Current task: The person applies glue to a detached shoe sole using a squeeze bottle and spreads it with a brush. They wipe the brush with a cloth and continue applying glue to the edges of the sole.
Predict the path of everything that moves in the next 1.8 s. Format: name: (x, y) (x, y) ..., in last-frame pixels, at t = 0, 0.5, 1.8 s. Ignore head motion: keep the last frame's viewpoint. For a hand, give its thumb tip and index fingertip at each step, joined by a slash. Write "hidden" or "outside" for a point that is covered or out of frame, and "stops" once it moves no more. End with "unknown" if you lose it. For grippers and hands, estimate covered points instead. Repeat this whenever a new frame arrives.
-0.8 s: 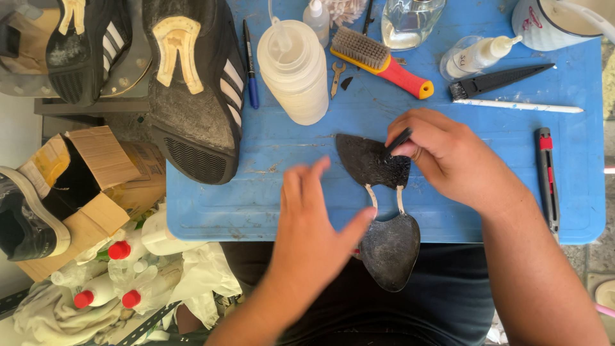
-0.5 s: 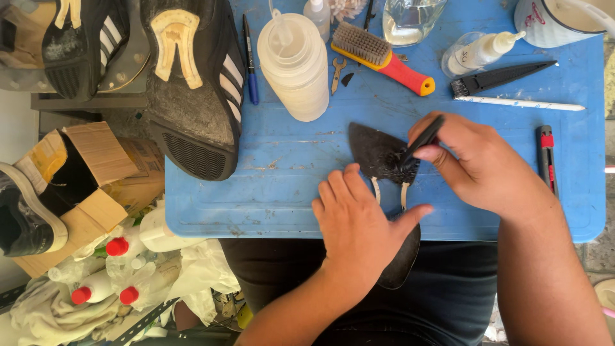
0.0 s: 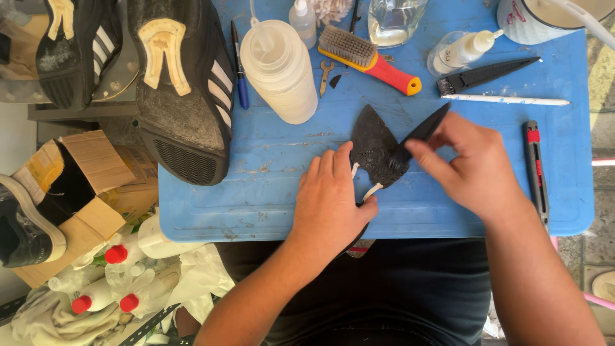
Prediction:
black glue brush: (420, 136) (437, 154) (433, 113)
left hand: (371, 200)/(347, 142) (369, 201)/(350, 143) (358, 210)/(347, 170)
right hand: (415, 146)/(425, 135) (431, 154)/(442, 143) (416, 126)/(427, 121)

